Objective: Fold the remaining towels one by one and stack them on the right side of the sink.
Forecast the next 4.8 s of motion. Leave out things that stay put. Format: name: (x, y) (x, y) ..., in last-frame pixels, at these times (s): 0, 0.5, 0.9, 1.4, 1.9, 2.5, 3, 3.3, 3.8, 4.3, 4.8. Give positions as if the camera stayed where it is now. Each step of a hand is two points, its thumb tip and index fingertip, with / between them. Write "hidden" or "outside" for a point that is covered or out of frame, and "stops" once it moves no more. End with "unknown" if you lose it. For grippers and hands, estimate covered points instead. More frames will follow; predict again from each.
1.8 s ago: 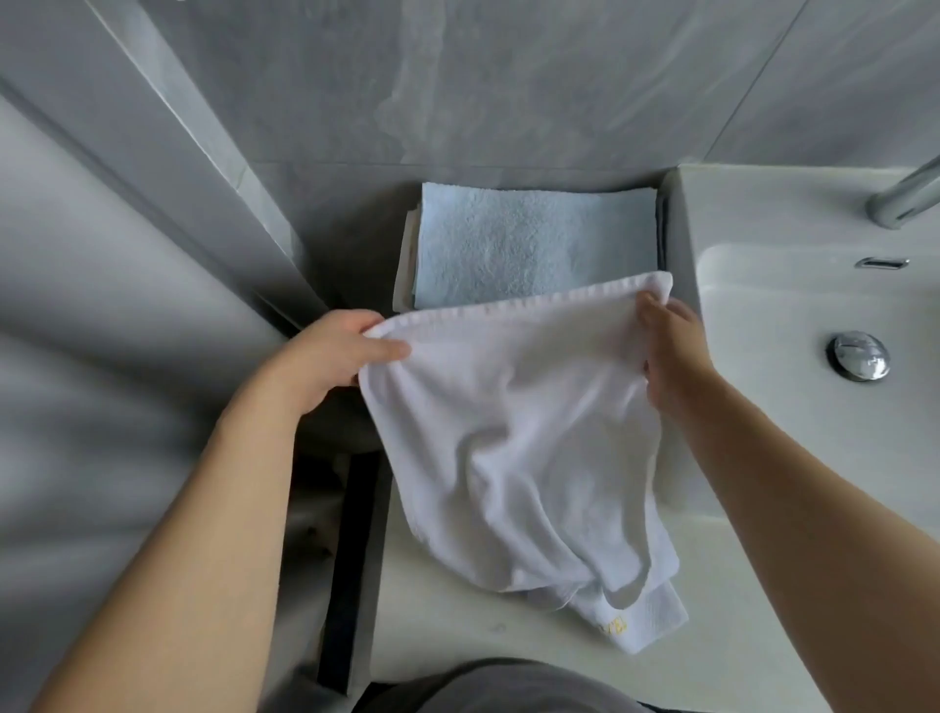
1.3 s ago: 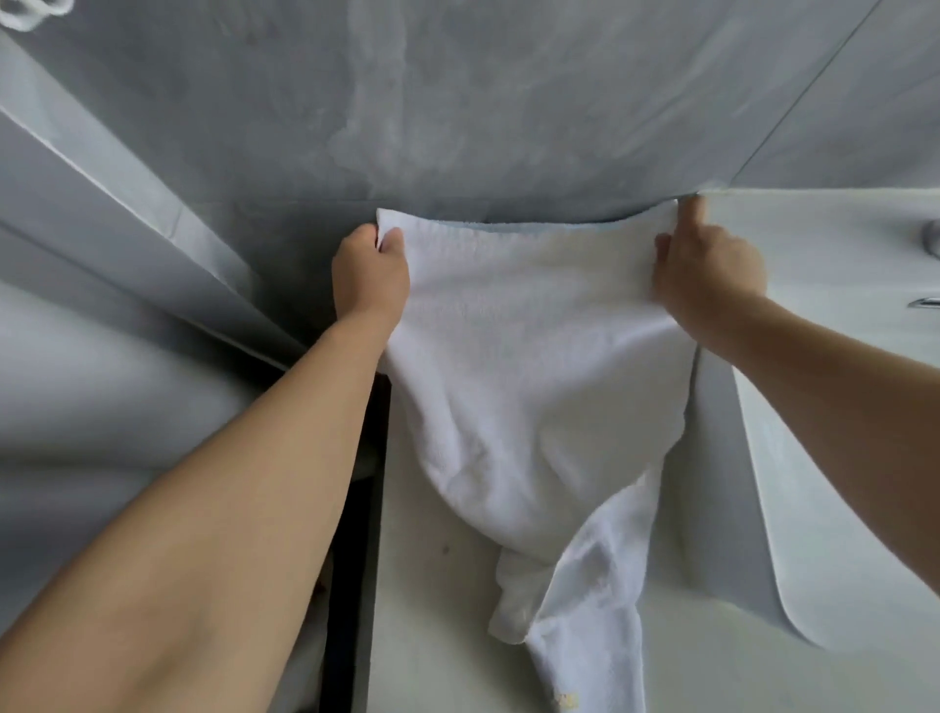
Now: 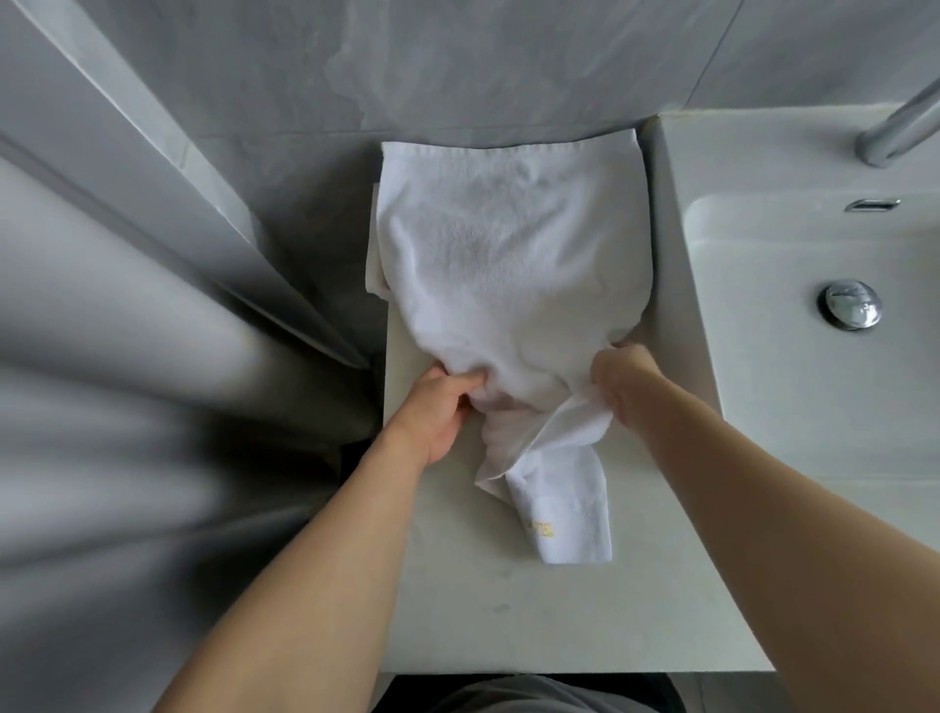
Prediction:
white towel with gold hotel logo: (517, 316) (519, 335) (524, 345) (528, 396) (534, 434) (521, 393) (517, 361) (516, 342) (512, 335) (511, 349) (519, 398)
left hand: (486, 384)/(493, 356) (452, 447)/(452, 437) (434, 426)/(436, 417) (440, 518)/(426, 507) (405, 513)/(378, 496) (475, 362)/(450, 315) (507, 234)/(490, 190) (507, 235)/(491, 190) (464, 215)/(442, 171) (459, 222)/(430, 179) (491, 414)/(469, 364)
right hand: (596, 366)/(598, 350) (566, 422)/(604, 435) (627, 426)/(621, 433) (626, 530)/(613, 516) (640, 550)/(655, 497) (559, 388)/(571, 338) (565, 371)/(572, 340) (535, 199)/(545, 162) (539, 204)/(548, 162) (542, 210)/(555, 170) (551, 400)/(556, 353)

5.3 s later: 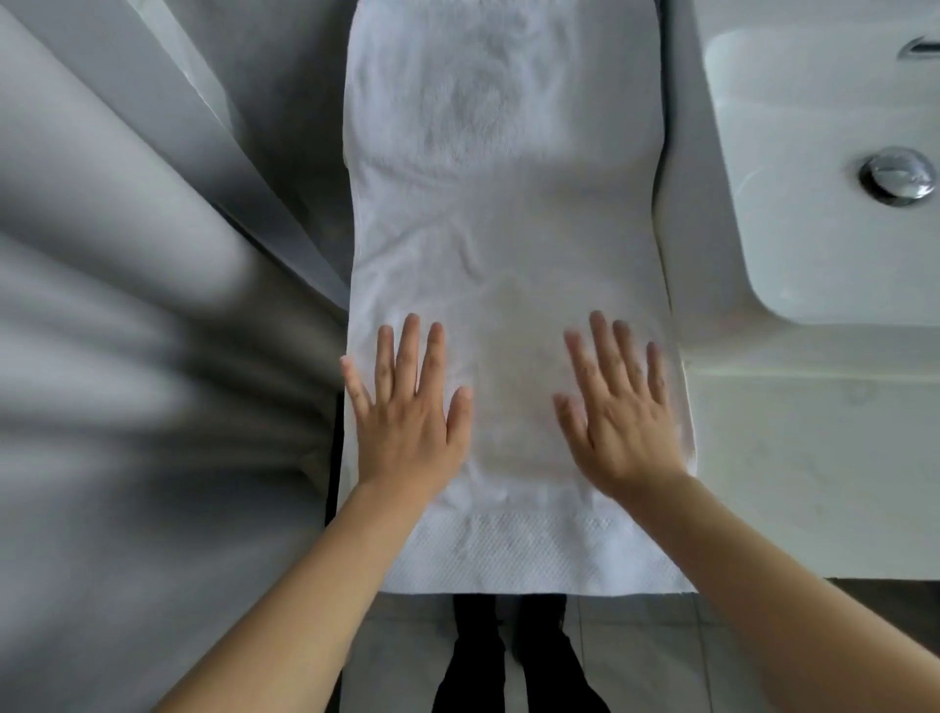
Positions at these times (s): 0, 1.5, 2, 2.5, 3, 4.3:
white towel with gold hotel logo: (511, 287) (526, 155) (510, 133) (507, 136) stops
left hand: (459, 394)/(433, 336) (344, 50)/(344, 91) (370, 18)/(360, 31) (477, 48)/(473, 22) (436, 69)/(423, 22) (434, 244)/(415, 198)
right hand: (560, 399)/(573, 341) (709, 48)/(705, 86) outside (544, 52)/(559, 22) (569, 67)/(605, 16) (579, 231)/(592, 199)

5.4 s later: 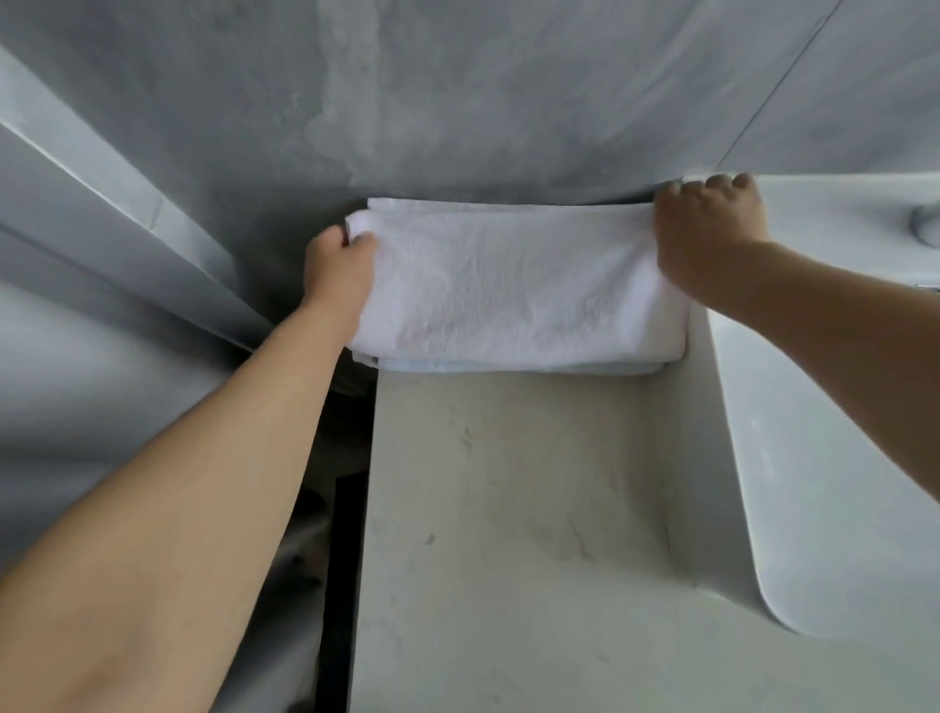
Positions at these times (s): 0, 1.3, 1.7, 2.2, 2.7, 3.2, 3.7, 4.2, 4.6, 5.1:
cream towel with red lettering: hidden hidden hidden outside outside outside outside outside outside (799, 667)
left hand: (367, 238)/(378, 241) (463, 273)/(435, 220) (509, 348)/(488, 291) (911, 498)/(875, 422) outside outside outside outside outside outside
right hand: (687, 219)/(684, 197) (566, 272)/(591, 218) (664, 339)/(678, 281) outside outside outside outside outside outside outside

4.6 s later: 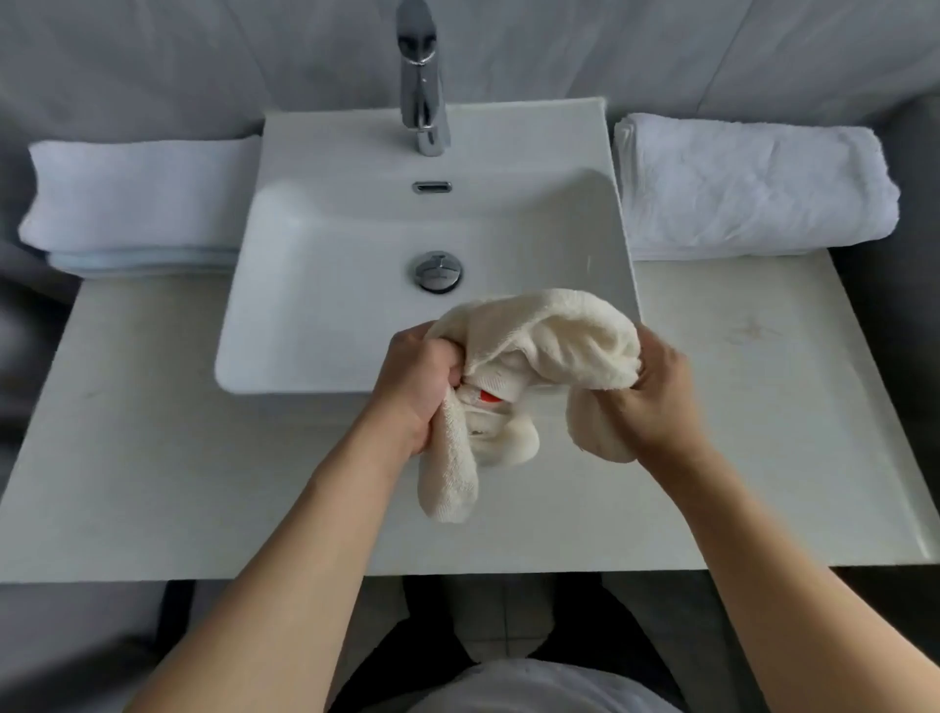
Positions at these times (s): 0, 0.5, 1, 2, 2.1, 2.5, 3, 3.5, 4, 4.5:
cream towel with red lettering: (529, 368) (186, 392) (126, 460) (111, 432) (129, 435) (149, 430) (78, 410) (123, 350) (180, 309) (188, 315)
left hand: (455, 376)/(448, 356) (107, 409)/(113, 386) (134, 387)/(141, 352) (86, 320)/(84, 284) (125, 306)/(141, 280) (151, 318)/(176, 305) outside/(3, 267) (2, 202)/(4, 208) (48, 143)/(65, 158) (134, 191)/(143, 163)
right hand: (584, 353)/(593, 358) (199, 401)/(236, 378) (127, 350)/(91, 316) (131, 374)/(169, 405) (143, 402)/(162, 414) (198, 337)/(196, 334) (166, 351)/(172, 352) (220, 162)/(233, 168) (263, 152)/(268, 130) (199, 190)/(220, 160)

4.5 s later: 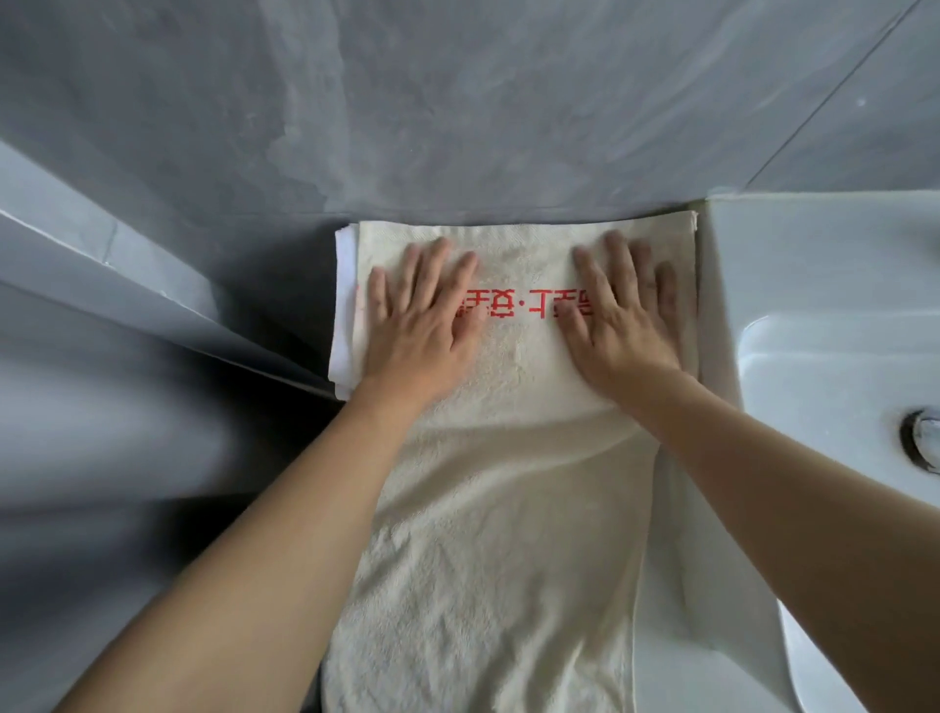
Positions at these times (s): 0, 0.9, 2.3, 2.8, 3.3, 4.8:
cream towel with red lettering: (511, 463) (513, 533) (518, 493) (522, 496) (518, 524) (519, 532)
left hand: (475, 305)/(470, 253) (463, 558)/(446, 490) (483, 486)/(467, 422) (472, 545)/(456, 478) (425, 516)/(389, 466) (393, 430)/(392, 433)
right hand: (564, 300)/(583, 248) (599, 571)/(595, 496) (563, 487)/(572, 428) (568, 481)/(574, 426) (546, 566)/(550, 501) (552, 562)/(554, 498)

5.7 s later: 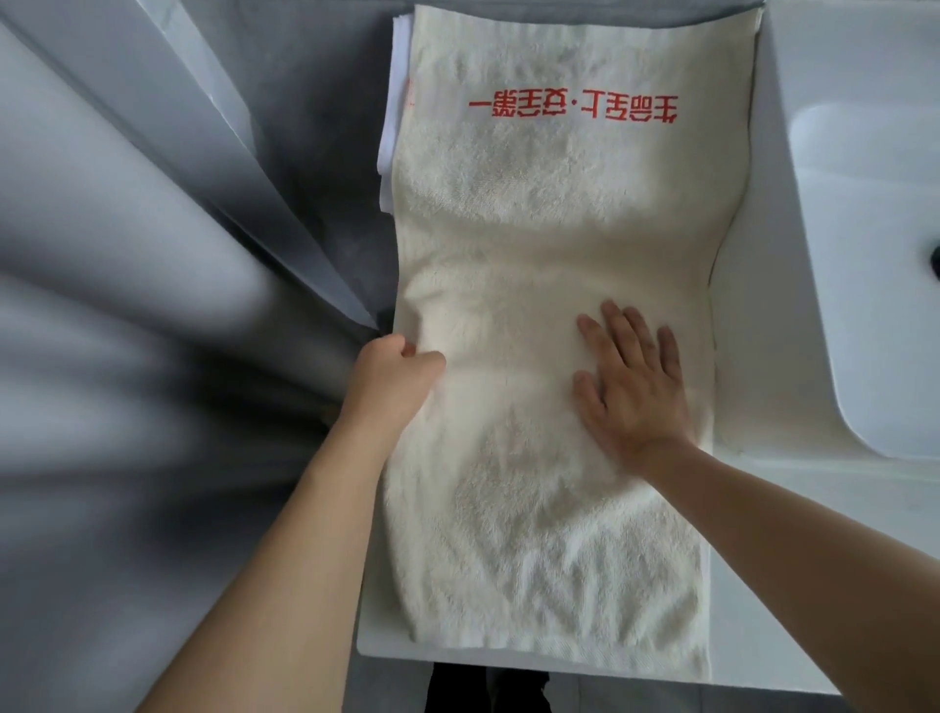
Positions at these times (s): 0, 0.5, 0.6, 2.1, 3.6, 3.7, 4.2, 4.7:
cream towel with red lettering: (555, 338) (553, 346) (553, 347) (571, 376) (586, 273) (585, 250) (580, 163) (582, 166)
left hand: (435, 361)/(421, 365) (406, 441)/(381, 454) (400, 469)/(384, 471) (507, 618)/(473, 527) (391, 214)/(408, 208) (396, 163)/(412, 159) (435, 21)/(436, 32) (415, 24)/(420, 47)
right hand: (586, 369)/(589, 316) (595, 377)/(600, 322) (592, 417)/(599, 356) (712, 585)/(780, 550) (871, 195)/(825, 232) (873, 149)/(835, 178) outside (763, 7)/(770, 21)

